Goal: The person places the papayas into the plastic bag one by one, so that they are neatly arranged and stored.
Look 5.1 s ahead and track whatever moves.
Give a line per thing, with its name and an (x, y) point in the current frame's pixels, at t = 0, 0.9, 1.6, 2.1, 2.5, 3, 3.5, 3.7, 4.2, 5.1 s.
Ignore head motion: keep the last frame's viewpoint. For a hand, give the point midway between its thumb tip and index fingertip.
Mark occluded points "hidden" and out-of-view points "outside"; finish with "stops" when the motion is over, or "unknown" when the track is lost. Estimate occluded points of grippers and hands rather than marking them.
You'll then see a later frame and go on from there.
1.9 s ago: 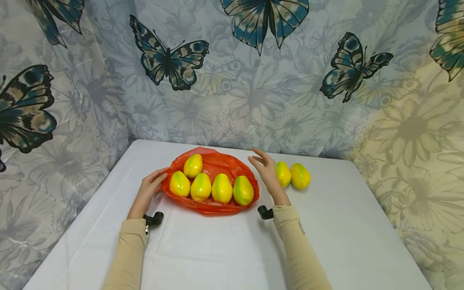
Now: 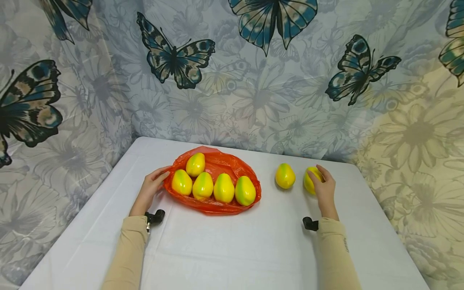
yellow-green papaya: (312, 180) (323, 183) (322, 184) (319, 183) (316, 178) (308, 170) (298, 163) (294, 160) (282, 156) (254, 155)
right hand: (322, 168) (333, 179) (334, 181) (331, 180) (328, 176) (319, 168) (308, 161) (304, 159) (290, 155) (261, 153)

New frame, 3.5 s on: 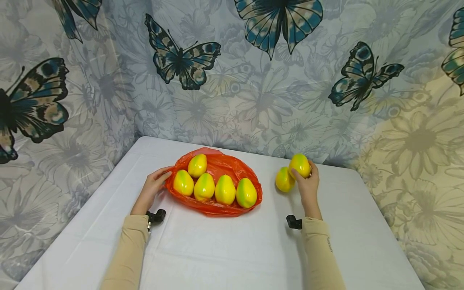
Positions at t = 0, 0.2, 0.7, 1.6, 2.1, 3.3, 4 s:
yellow-green papaya: (300, 167) (296, 163) (284, 159) (256, 157) (244, 158) (225, 161) (218, 163)
right hand: (310, 165) (306, 162) (292, 158) (263, 156) (251, 156) (231, 158) (224, 160)

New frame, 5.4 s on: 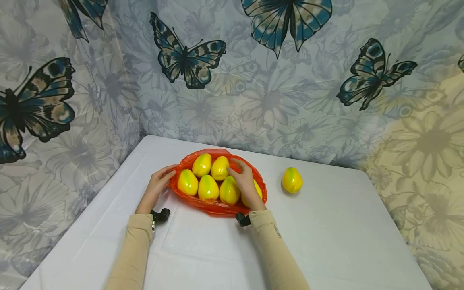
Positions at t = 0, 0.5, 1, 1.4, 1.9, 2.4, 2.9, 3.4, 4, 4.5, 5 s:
yellow-green papaya: (292, 180) (292, 180) (292, 180) (292, 180) (292, 180) (292, 180) (292, 180) (292, 180) (288, 178) (277, 172) (264, 167)
right hand: (235, 163) (246, 161) (263, 161) (278, 159) (301, 159) (309, 167) (308, 174) (303, 175) (300, 173) (288, 167) (275, 163)

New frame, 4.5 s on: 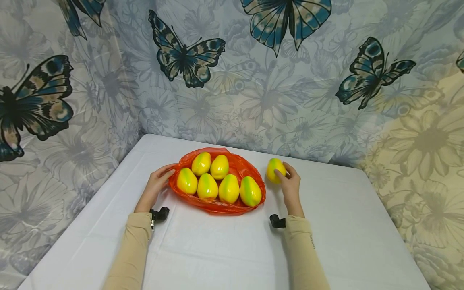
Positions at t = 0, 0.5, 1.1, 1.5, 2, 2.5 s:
yellow-green papaya: (276, 171) (263, 166) (251, 163) (244, 163) (240, 163) (238, 165)
right hand: (287, 166) (274, 162) (260, 159) (254, 158) (248, 158) (246, 159)

